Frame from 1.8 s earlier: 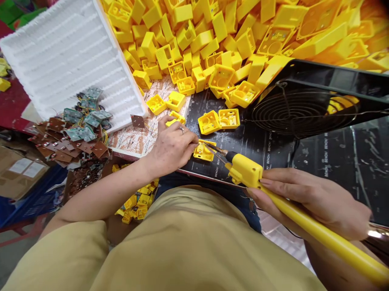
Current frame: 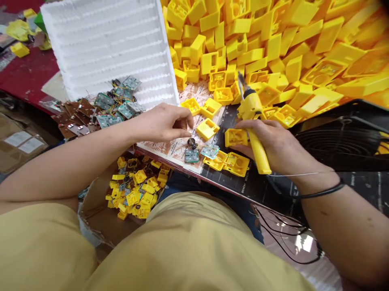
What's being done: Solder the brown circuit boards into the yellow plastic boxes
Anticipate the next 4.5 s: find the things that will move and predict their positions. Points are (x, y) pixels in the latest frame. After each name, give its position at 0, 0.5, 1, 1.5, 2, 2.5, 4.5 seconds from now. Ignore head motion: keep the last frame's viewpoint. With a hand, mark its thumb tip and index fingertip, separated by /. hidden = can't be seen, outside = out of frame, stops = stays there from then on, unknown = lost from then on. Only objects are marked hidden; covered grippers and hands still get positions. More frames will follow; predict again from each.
yellow soldering gun: (251, 112) (334, 153) (311, 170) (293, 183) (305, 184) hidden outside
yellow plastic box: (236, 138) (266, 144) stops
yellow plastic box: (207, 129) (207, 129) (207, 129) (207, 129) (207, 129) (235, 154) (246, 155)
left hand: (187, 135)/(189, 132) (214, 143)/(212, 145) (226, 144)/(224, 146) (225, 142)/(223, 145) (224, 143)/(224, 146) (225, 146)/(226, 148) (241, 160)/(243, 148)
right hand: (232, 145)/(235, 128) (275, 176)/(286, 171) unknown

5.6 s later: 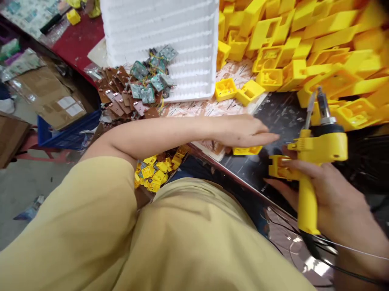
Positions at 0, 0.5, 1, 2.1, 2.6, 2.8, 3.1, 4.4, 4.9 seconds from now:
yellow soldering gun: (317, 149) (355, 150) (360, 159) (340, 150) (349, 153) (350, 152) (352, 150) (346, 150) (348, 150)
white ribbed foam tray: (161, 40) (161, 40) (161, 40) (161, 40) (161, 40) (161, 40) (161, 40) (191, 20) (150, 17)
yellow plastic box: (247, 149) (260, 139) (304, 168) stops
yellow plastic box: (283, 167) (292, 167) (297, 173) (302, 177) (301, 171) (301, 170) (301, 169) hidden hidden
yellow plastic box: (250, 93) (250, 93) (257, 89) (258, 149) stops
brown and green wired circuit board: hidden hidden hidden hidden (160, 54) (148, 28) outside (286, 118) (286, 118)
left hand: (278, 140)/(259, 146) (246, 155)/(263, 126) (246, 114)/(274, 104) (252, 159)/(271, 140) (167, 61)/(162, 48) (160, 31)/(158, 24) outside (237, 40)/(249, 23) unknown
right hand: (267, 177)/(282, 163) (273, 176)/(300, 159) (283, 182)/(304, 165) (275, 172)/(291, 156) (280, 169)/(302, 152) unknown

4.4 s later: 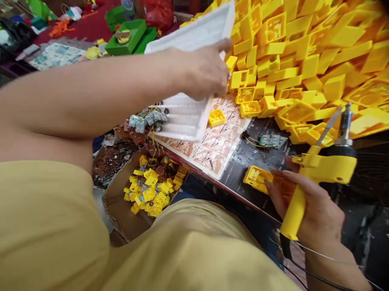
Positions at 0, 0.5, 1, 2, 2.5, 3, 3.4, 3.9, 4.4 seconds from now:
yellow soldering gun: (325, 169) (326, 169) (327, 170) (294, 160) (303, 181) (313, 206) (297, 199) (306, 203) (316, 203)
white ribbed foam tray: (188, 77) (158, 72) (139, 69) stops
yellow plastic box: (258, 178) (258, 178) (258, 178) (256, 174) (244, 166) stops
brown and green wired circuit board: (272, 141) (272, 141) (272, 141) (240, 119) hidden hidden hidden hidden hidden

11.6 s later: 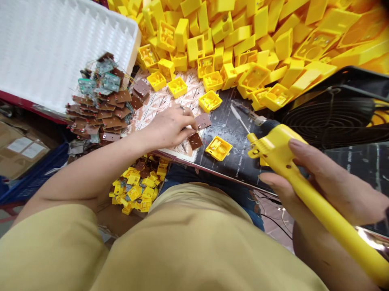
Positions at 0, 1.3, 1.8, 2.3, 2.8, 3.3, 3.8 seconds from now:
yellow soldering gun: (278, 150) (243, 113) (252, 138) (261, 165) (247, 164) (277, 162) (337, 145)
yellow plastic box: (219, 148) (219, 148) (213, 143) (210, 143) (209, 144) (210, 143) (213, 142)
left hand: (190, 131)/(192, 130) (216, 131)/(210, 134) (208, 133)/(205, 135) (206, 131)/(203, 133) (207, 132)/(203, 134) (207, 130)/(203, 134) (197, 135)/(205, 125)
right hand: (256, 172)/(298, 142) (214, 141)/(223, 128) unknown

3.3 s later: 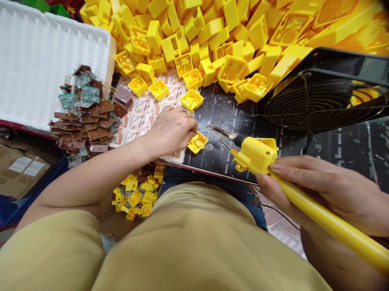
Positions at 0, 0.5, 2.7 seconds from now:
yellow soldering gun: (257, 157) (313, 132) (260, 175)
yellow plastic box: (267, 146) (267, 146) (234, 147)
left hand: (191, 130)/(190, 133) (184, 135)/(191, 124) (128, 208)/(131, 194)
right hand: (258, 178)/(266, 172) (273, 168)/(281, 148) (228, 162)/(236, 136)

